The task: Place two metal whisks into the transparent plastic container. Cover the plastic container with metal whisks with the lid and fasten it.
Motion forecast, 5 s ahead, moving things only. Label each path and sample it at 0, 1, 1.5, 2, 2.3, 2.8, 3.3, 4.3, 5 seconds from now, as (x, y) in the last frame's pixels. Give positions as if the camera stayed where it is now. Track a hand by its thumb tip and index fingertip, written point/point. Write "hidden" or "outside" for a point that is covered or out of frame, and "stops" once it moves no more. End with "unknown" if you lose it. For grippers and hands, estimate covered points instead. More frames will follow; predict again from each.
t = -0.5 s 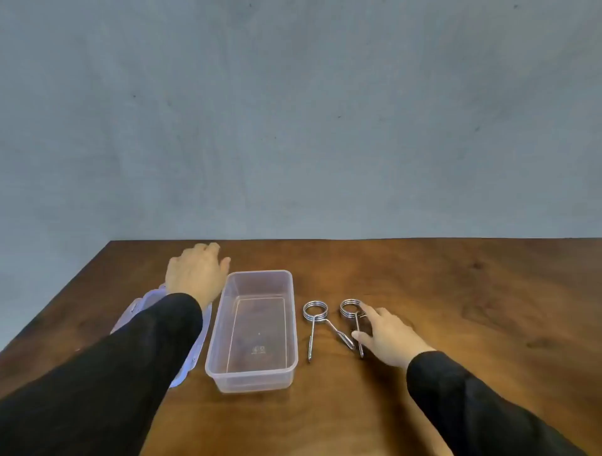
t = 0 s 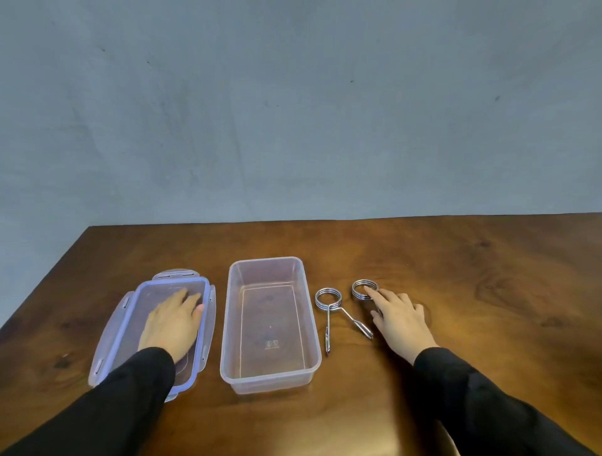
metal spring whisk: (368, 295) (248, 299) (255, 301) stops
metal spring whisk: (333, 308) (333, 308) (333, 308) (340, 301) (347, 290) (251, 280) (251, 293) (257, 295) (257, 295)
left hand: (198, 305)/(196, 294) (197, 304)/(196, 289) (197, 305)/(194, 294) (195, 306)/(193, 295) (196, 306)/(193, 294) (197, 305)/(194, 292) (198, 304)/(193, 292) (197, 304)/(193, 292) (215, 310)/(210, 302)
right hand: (373, 308)/(367, 284) (250, 314)/(243, 292) (319, 269)/(322, 254) (335, 319)/(343, 290) (342, 303)/(347, 280) (249, 292)/(241, 267) (248, 308)/(246, 280) (245, 294)/(250, 266) (302, 297)/(297, 283)

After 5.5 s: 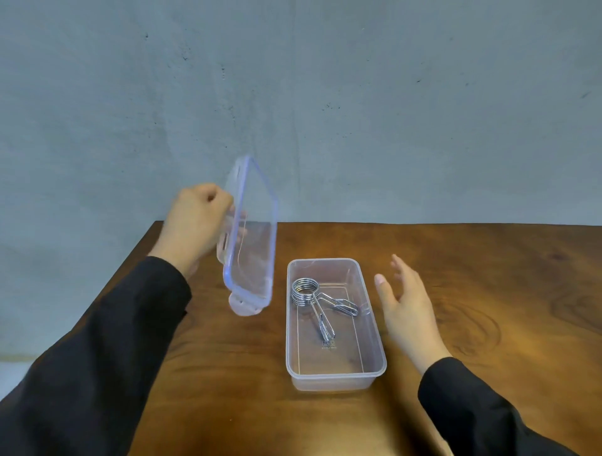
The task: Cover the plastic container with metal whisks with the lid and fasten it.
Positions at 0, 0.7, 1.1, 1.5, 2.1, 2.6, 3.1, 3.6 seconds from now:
clear lid with blue rim: (250, 235) (330, 315) stops
left hand: (224, 201)/(221, 216) (282, 286)/(271, 315) (284, 291)/(271, 315) (285, 294)/(287, 312) (298, 312)/(291, 288) (300, 310)/(285, 282) (342, 391)/(334, 329) (338, 390)/(333, 336)
right hand: (379, 277)/(393, 254) (375, 296)/(389, 325) (374, 300)/(383, 327) (374, 301)/(382, 297) (372, 307)/(354, 294) (371, 299)/(376, 283) (317, 262)/(321, 254) (319, 260)/(321, 253)

